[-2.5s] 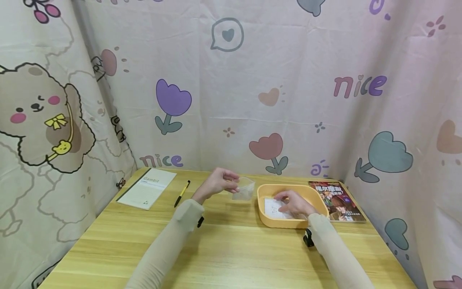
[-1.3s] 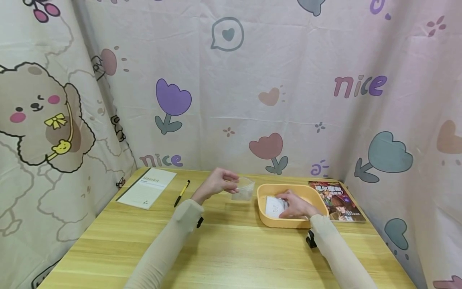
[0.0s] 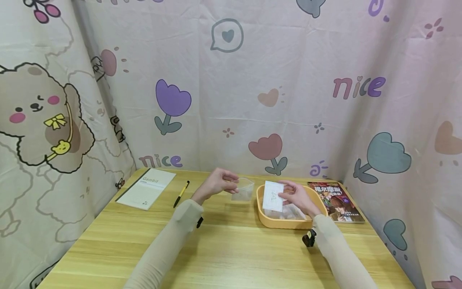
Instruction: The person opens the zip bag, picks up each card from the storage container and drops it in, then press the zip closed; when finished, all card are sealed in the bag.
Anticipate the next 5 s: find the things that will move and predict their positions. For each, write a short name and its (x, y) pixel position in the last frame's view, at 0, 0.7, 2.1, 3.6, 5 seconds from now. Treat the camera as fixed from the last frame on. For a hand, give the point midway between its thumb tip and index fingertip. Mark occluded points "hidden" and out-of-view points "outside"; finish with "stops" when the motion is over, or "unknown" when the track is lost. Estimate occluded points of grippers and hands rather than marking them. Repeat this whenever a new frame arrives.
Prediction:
white card with drawing: (274, 196) (269, 183) (254, 167) (245, 185) (242, 191)
right hand: (275, 190) (274, 179) (260, 163) (248, 179) (244, 184)

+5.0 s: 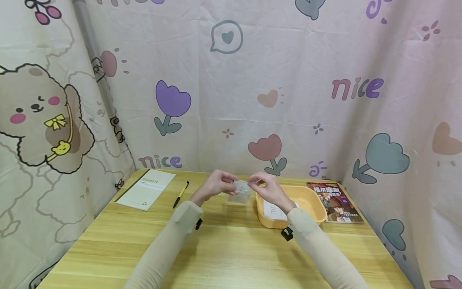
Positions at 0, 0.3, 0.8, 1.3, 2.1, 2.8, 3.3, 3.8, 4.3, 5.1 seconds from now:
white card with drawing: (274, 209) (274, 209) (274, 209) (274, 209) (274, 209) (273, 208) (273, 205) (272, 197) (268, 187) (262, 175)
right hand: (244, 185) (246, 183) (253, 185) (264, 197) (273, 204) (273, 207) (273, 200) (276, 190) (272, 180) (268, 170)

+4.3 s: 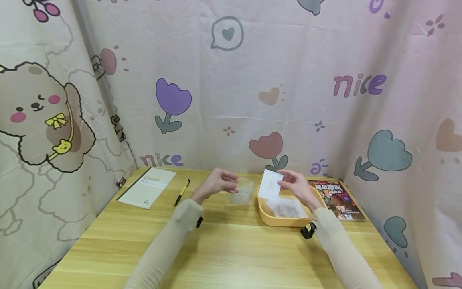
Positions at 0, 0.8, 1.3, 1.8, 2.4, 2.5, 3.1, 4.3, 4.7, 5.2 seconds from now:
white card with drawing: (270, 185) (264, 174) (256, 168) (250, 170) (247, 178) (246, 179) (243, 195) hidden hidden hidden
right hand: (274, 178) (269, 168) (262, 164) (255, 166) (248, 172) (247, 173) (247, 181) (269, 197) (275, 202) (275, 209)

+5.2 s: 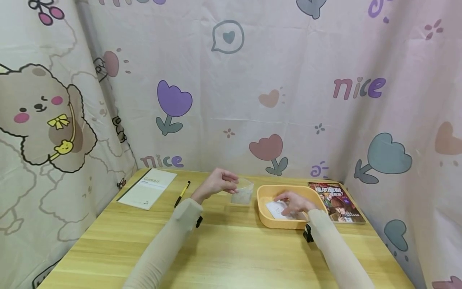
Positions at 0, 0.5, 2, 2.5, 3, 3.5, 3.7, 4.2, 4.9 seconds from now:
white card with drawing: (278, 210) (278, 206) (273, 190) (268, 177) (261, 169) (251, 170) (249, 174) (246, 180) (242, 196)
right hand: (275, 211) (274, 204) (273, 184) (272, 172) (268, 167) (257, 168) (253, 170) (248, 172) (247, 182)

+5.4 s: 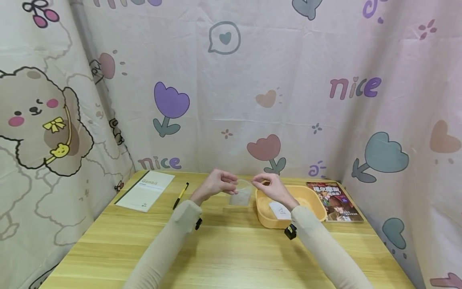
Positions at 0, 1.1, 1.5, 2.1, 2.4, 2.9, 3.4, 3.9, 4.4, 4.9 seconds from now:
white card with drawing: (280, 210) (280, 210) (280, 210) (280, 210) (280, 210) (280, 209) (281, 206) (275, 199) (270, 192) (266, 186)
right hand: (249, 184) (272, 195) (279, 198) (280, 209) (279, 210) (278, 206) (279, 197) (275, 191) (270, 185) (268, 178)

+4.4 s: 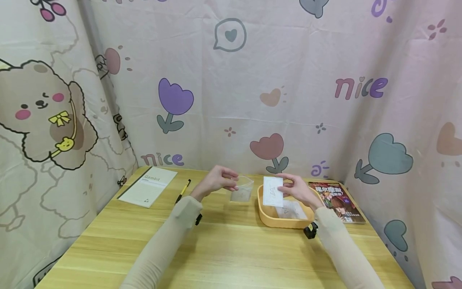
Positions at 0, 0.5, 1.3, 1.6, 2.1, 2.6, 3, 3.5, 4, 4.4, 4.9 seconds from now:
white card with drawing: (273, 191) (269, 184) (261, 170) (257, 167) (250, 168) (247, 173) (245, 179) (243, 188) (241, 194) hidden hidden
right hand: (273, 184) (270, 177) (266, 164) (263, 163) (255, 164) (248, 168) (246, 172) (245, 179) (248, 180) (256, 185) (270, 195)

